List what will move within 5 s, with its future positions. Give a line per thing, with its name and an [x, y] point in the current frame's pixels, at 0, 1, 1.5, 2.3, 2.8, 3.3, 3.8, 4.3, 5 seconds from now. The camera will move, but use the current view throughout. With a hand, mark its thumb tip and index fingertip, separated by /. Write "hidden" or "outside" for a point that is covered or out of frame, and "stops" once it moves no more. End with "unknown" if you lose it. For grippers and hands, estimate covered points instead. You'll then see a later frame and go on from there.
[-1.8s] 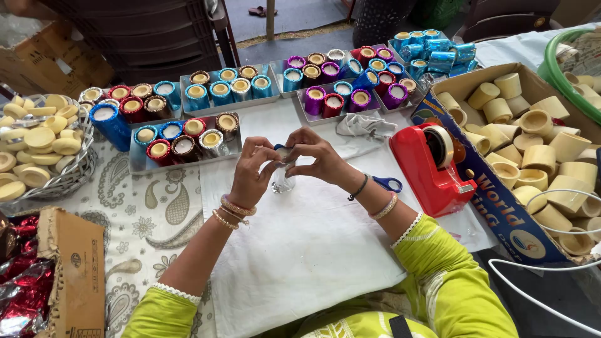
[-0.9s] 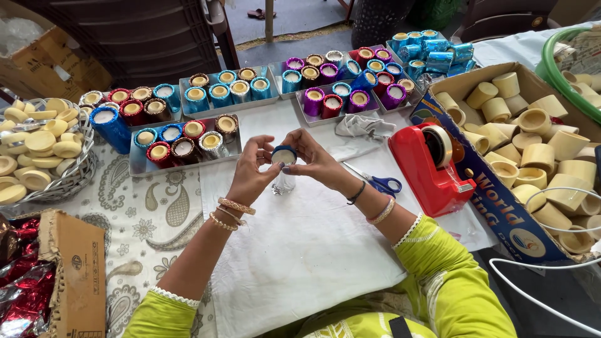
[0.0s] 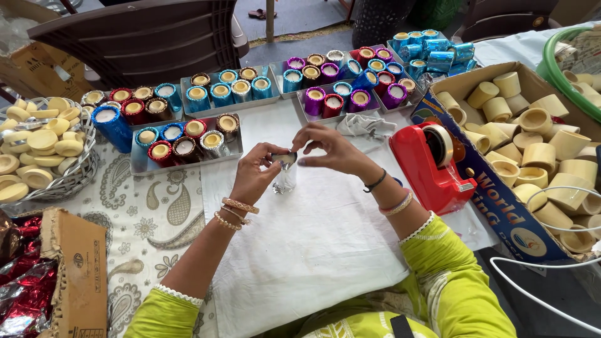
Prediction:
left hand: [281, 163]/[287, 154] [282, 164]/[272, 147] [280, 159]/[272, 158] [279, 162]/[275, 160] [280, 160]/[274, 160] [280, 161]/[274, 159] [282, 161]/[278, 158] [282, 160]/[278, 155] [282, 176]/[286, 161]
right hand: [299, 163]/[295, 150] [284, 163]/[293, 145] [285, 161]/[295, 150] [295, 161]/[285, 150] [290, 161]/[286, 145] [288, 155]/[282, 153] [286, 159]/[282, 151] [285, 164]/[287, 158] [285, 163]/[289, 150]

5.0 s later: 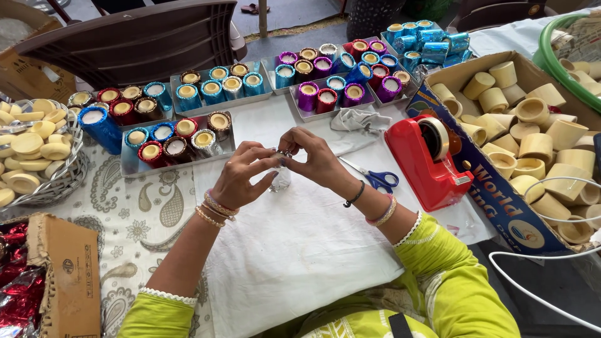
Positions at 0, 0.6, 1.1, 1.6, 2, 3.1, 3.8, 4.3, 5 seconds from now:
right hand: [279, 161]/[283, 148] [293, 147]/[292, 138] [287, 154]/[289, 143] [289, 147]/[283, 141] [288, 154]/[283, 151] [284, 151]/[281, 150] [286, 150]/[283, 150] [286, 149]/[282, 150] [289, 149]/[283, 144]

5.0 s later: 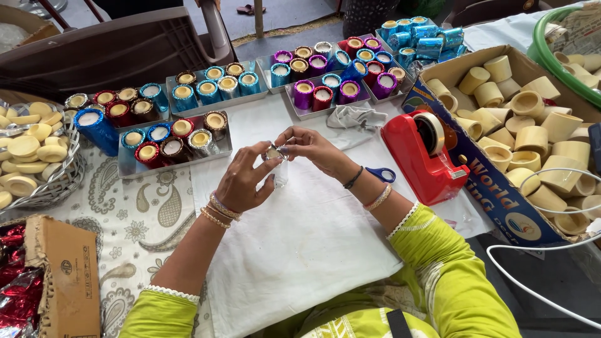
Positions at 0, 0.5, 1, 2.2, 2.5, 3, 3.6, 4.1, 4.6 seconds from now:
piece of clear tape: hidden hidden hidden hidden hidden hidden [439, 156] [448, 153] [454, 175]
right hand: [284, 147]/[278, 142] [281, 148]/[280, 143] [280, 147]/[279, 144] [294, 127]/[289, 129] [310, 122]/[307, 120] [455, 143]/[454, 138] [447, 161]/[451, 159] [455, 160]/[456, 158] [457, 179]/[463, 177]

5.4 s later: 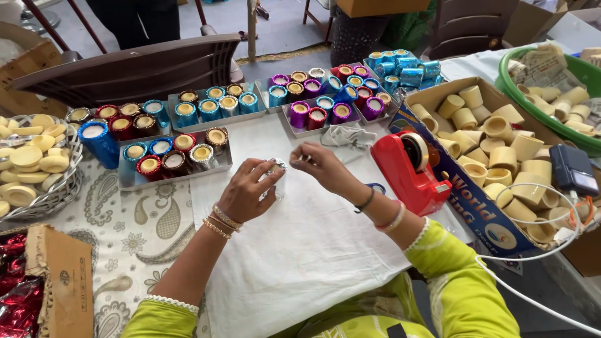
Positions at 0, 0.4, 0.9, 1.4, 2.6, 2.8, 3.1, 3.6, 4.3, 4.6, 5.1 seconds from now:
left hand: [273, 187]/[284, 170] [272, 188]/[284, 168] [272, 187]/[283, 172] [272, 187]/[283, 172] [272, 174]/[270, 169] [272, 171]/[271, 168] [272, 171]/[269, 168] [265, 180]/[271, 174] [274, 178]/[268, 164] [273, 178]/[272, 161] [263, 170]/[268, 161]
right hand: [291, 164]/[293, 162] [282, 159]/[282, 161] [279, 162]/[282, 154] [289, 153]/[287, 156] [282, 167]/[280, 159] [278, 182]/[283, 170] [277, 184]/[279, 174] [276, 179]/[281, 174] [275, 176]/[277, 166] [274, 182]/[275, 173] [277, 193]/[270, 183]

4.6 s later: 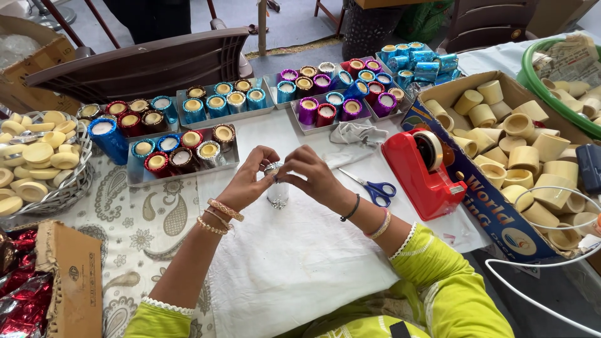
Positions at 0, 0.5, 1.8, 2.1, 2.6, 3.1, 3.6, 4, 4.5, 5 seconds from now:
left hand: [279, 177]/[278, 160] [268, 169]/[274, 160] [273, 174]/[265, 171] [275, 182]/[266, 179] [272, 177]/[269, 172] [273, 175]/[270, 171] [273, 174]/[270, 172] [274, 175]/[271, 170] [276, 175]/[277, 165] [277, 179]/[277, 175]
right hand: [279, 181]/[281, 172] [283, 192]/[276, 183] [283, 190]/[278, 183] [283, 190]/[279, 183] [281, 186]/[280, 180] [277, 184]/[279, 176] [286, 166]/[288, 156] [281, 174]/[286, 163] [285, 171]/[286, 163] [285, 170]/[286, 163]

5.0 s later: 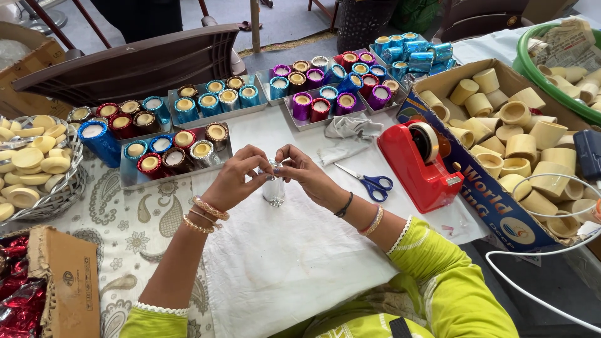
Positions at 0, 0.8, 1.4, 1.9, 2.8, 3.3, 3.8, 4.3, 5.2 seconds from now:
piece of clear tape: hidden hidden hidden hidden hidden hidden hidden [440, 163] [452, 176]
right hand: [278, 169]/[279, 162] [277, 168]/[276, 160] [276, 176]/[279, 169] [279, 167]/[278, 161] [280, 165]/[277, 161] [347, 157]/[347, 145] [472, 172]/[469, 167] [445, 167]/[449, 165] [454, 180]/[464, 176]

